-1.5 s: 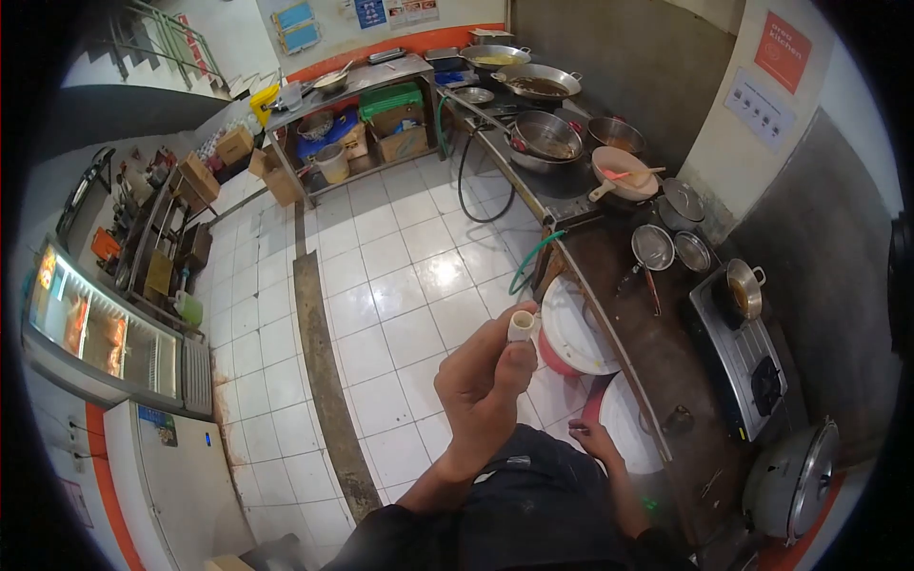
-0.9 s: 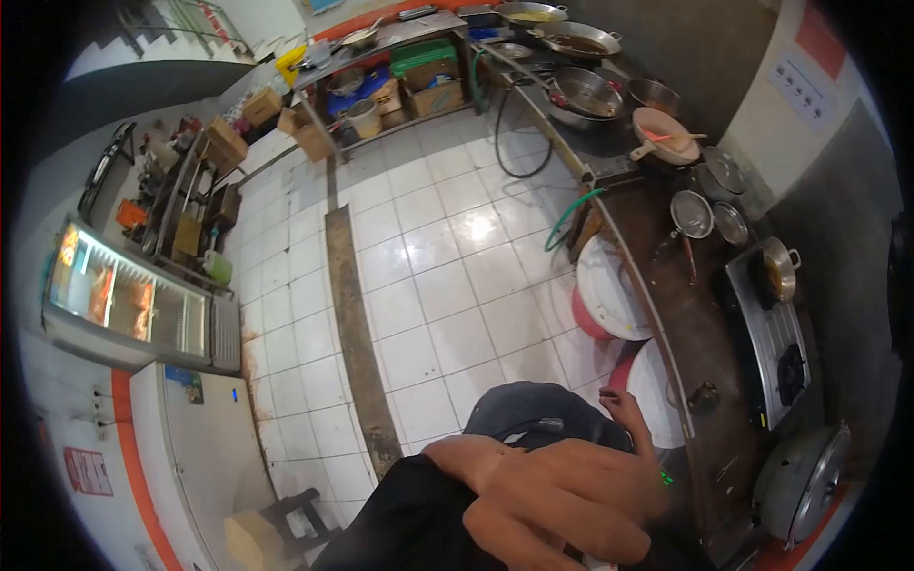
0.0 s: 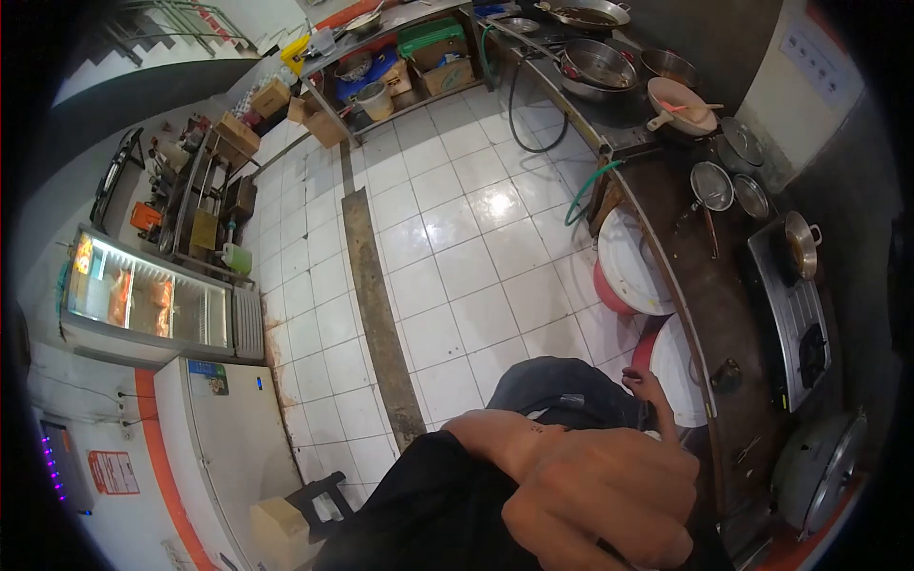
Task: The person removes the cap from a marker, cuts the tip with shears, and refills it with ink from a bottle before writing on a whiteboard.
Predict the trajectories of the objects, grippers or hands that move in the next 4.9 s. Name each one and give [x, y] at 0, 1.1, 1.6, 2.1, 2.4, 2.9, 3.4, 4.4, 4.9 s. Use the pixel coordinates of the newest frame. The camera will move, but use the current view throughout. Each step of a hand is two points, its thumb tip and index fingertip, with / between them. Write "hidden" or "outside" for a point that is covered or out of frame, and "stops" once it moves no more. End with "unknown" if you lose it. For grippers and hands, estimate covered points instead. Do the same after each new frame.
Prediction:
white marker: hidden [610, 243] [661, 271] [718, 407] [761, 408] [800, 408] [793, 399] [759, 372] [755, 362]
small white marker end cap: hidden [626, 230] [670, 256] [723, 384] [763, 394] [803, 390] [800, 386] [763, 370] [759, 354]
black-handled kitchen shears: [745, 453] [745, 453] [782, 447] [797, 444] [779, 439] [806, 431] [828, 399] [792, 366] [808, 369]
left hand: outside [627, 248]/[617, 224] [667, 276]/[666, 272] [725, 378]/[723, 386] [765, 383]/[761, 391] [807, 390]/[800, 394] [799, 390]/[797, 386] [756, 379]/[768, 363] [751, 366]/[756, 356]
right hand: [624, 380]/[625, 373] [627, 380]/[628, 372] [653, 395]/[653, 397] [742, 457]/[745, 455] [740, 460]/[752, 450] [769, 442]/[774, 438] [835, 397]/[822, 392] [792, 360]/[769, 363] [791, 354]/[772, 355]

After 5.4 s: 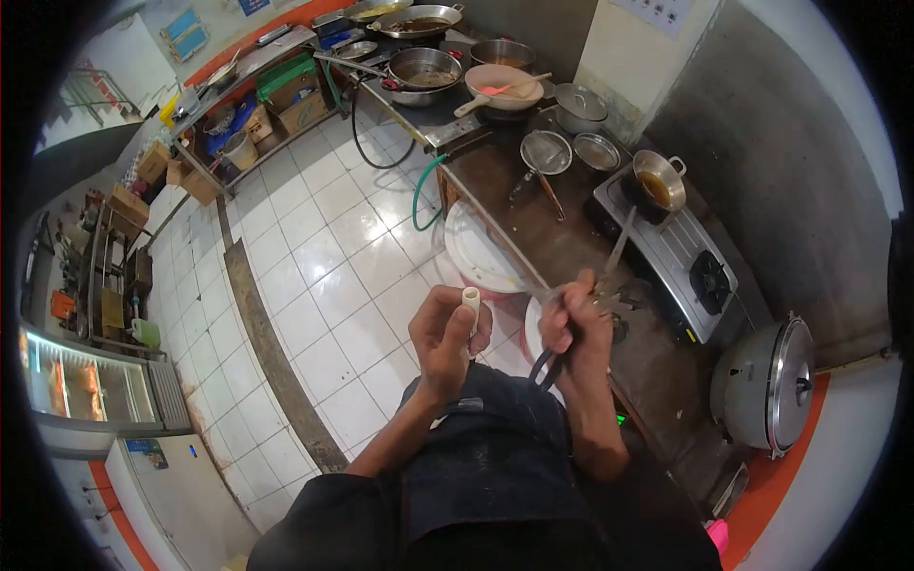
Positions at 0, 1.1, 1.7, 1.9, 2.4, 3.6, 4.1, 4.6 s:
white marker: [470, 313] [478, 310] [474, 305] [486, 309] [490, 305] [476, 308] [486, 324] [473, 322]
small white marker end cap: [471, 297] [478, 299] [475, 296] [489, 303] [492, 291] [477, 289] [487, 306] [476, 313]
black-handled kitchen shears: [591, 297] [570, 338] [578, 351] [581, 354] [591, 351] [588, 334] [583, 321] [571, 308]
left hand: [463, 307]/[478, 302] [470, 310]/[479, 303] [469, 307]/[472, 302] [488, 317]/[486, 307] [483, 300]/[492, 299] [469, 301]/[483, 299] [471, 317]/[494, 313] [458, 322]/[480, 315]
right hand: [577, 288]/[568, 290] [530, 325]/[518, 313] [530, 329]/[525, 316] [526, 322]/[522, 310] [545, 324]/[540, 318] [549, 311]/[536, 306] [546, 310]/[528, 309] [527, 303]/[511, 305]

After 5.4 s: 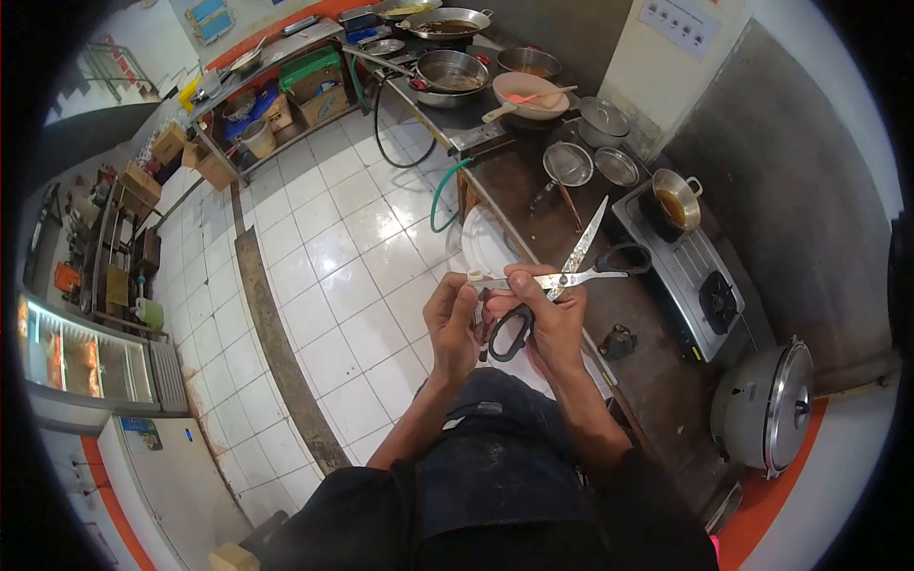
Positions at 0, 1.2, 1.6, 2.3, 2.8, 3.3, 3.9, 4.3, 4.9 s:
white marker: [477, 303] [464, 306] [466, 315] [456, 307] [453, 323] [484, 315] [458, 295] [453, 298] [453, 315]
small white marker end cap: [476, 278] [460, 281] [467, 290] [457, 300] [452, 301] [485, 293] [459, 288] [453, 291] [452, 304]
black-handled kitchen shears: [557, 281] [569, 285] [560, 281] [555, 273] [600, 267] [579, 288] [551, 281] [555, 283] [645, 225]
left hand: [465, 286]/[481, 288] [442, 286]/[474, 287] [446, 295]/[481, 297] [472, 321]/[489, 319] [438, 314]/[472, 306] [466, 303]/[487, 297] [444, 301]/[459, 290] [431, 305]/[457, 294] [430, 313]/[458, 312]
right hand: [518, 274]/[510, 269] [518, 290]/[506, 281] [512, 292]/[501, 285] [539, 253]/[531, 238] [580, 261]/[558, 247] [535, 294]/[527, 288] [506, 288]/[504, 278] [499, 294]/[491, 280] [668, 152]/[644, 133]

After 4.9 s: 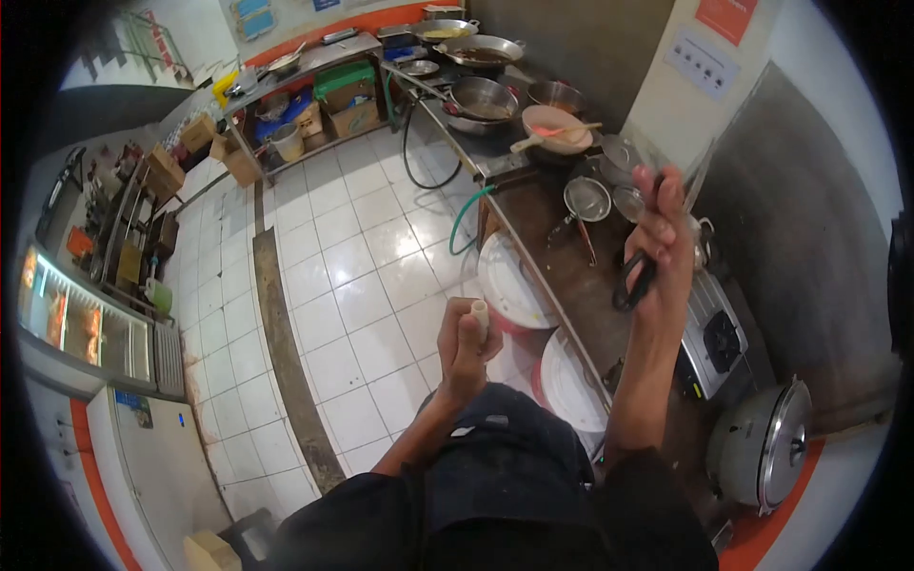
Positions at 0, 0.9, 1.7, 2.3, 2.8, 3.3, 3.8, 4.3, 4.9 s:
white marker: [480, 320] [477, 300] [510, 320] [543, 322] [563, 328] [594, 356] [516, 320] [344, 263] [213, 254]
small white marker end cap: [480, 310] [476, 261] [509, 295] [540, 309] [558, 317] [602, 344] hidden hidden [222, 210]
black-handled kitchen shears: [654, 250] [573, 407] [602, 442] [626, 405] [640, 382] [643, 395] [643, 395] [643, 395] hidden
left hand: [461, 315]/[483, 318] [452, 255]/[490, 275] [492, 290]/[518, 306] [538, 311]/[549, 318] [565, 327]/[562, 324] [608, 356]/[598, 343] [526, 326]/[517, 320] [355, 261]/[348, 263] [223, 256]/[211, 251]
right hand: [676, 188]/[658, 172] [569, 412]/[577, 385] [629, 464]/[605, 424] [633, 457]/[608, 454] [650, 412]/[646, 397] [653, 330]/[650, 333] [511, 292]/[538, 314] [341, 228]/[369, 240] [201, 187]/[221, 213]

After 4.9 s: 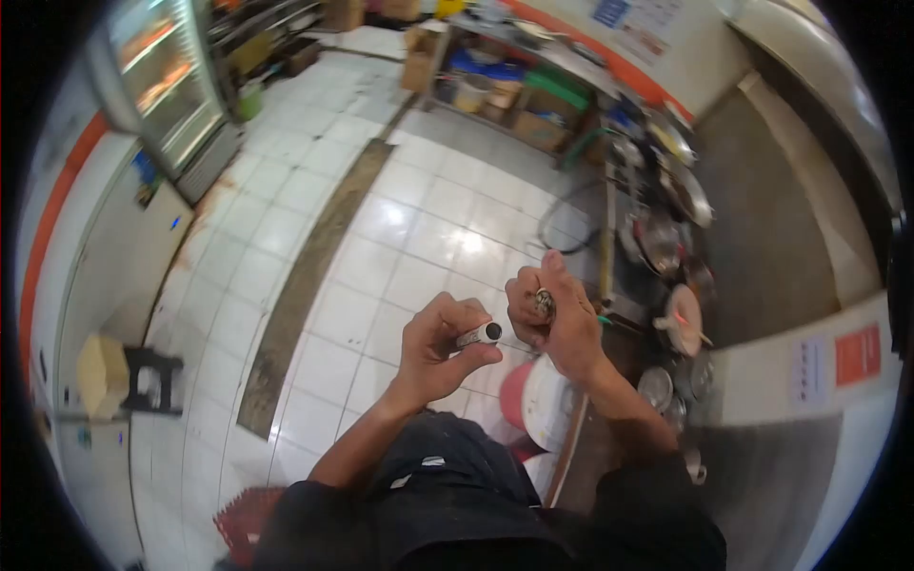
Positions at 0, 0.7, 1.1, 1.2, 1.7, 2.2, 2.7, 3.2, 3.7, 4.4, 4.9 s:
white marker: [478, 335] [120, 530] hidden hidden hidden hidden hidden hidden hidden hidden hidden
small white marker end cap: [544, 303] [99, 452] hidden hidden hidden hidden hidden hidden hidden hidden hidden
left hand: [497, 360]/[481, 332] [122, 521]/[108, 520] unknown
right hand: [559, 252]/[546, 313] [87, 465]/[90, 459] unknown

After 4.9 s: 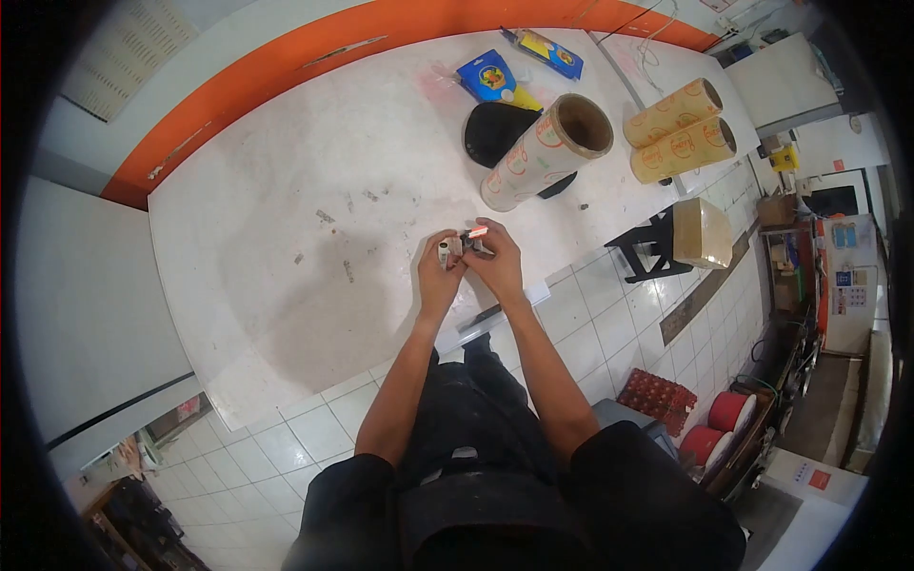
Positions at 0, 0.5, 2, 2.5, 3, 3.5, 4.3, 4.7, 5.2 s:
white marker: [444, 253] [436, 256] [459, 300] [452, 299] [450, 294] [437, 288] [327, 215] [345, 207] [359, 201]
small black ink bottle: hidden [499, 250] [485, 294] [474, 290] [472, 287] [458, 283] [392, 177] [411, 100] outside
left hand: [464, 257]/[457, 236] [457, 269]/[442, 239] [465, 306]/[465, 282] [463, 304]/[465, 281] [459, 301]/[462, 278] [459, 296]/[455, 268] [403, 215]/[368, 195] [393, 224]/[387, 204] [386, 239]/[416, 228]
right hand: [467, 251]/[472, 235] [499, 262]/[508, 247] [473, 305]/[477, 289] [468, 304]/[474, 289] [467, 305]/[465, 287] [467, 313]/[462, 270] [387, 205]/[379, 147] [422, 140]/[382, 75] [463, 8]/outside

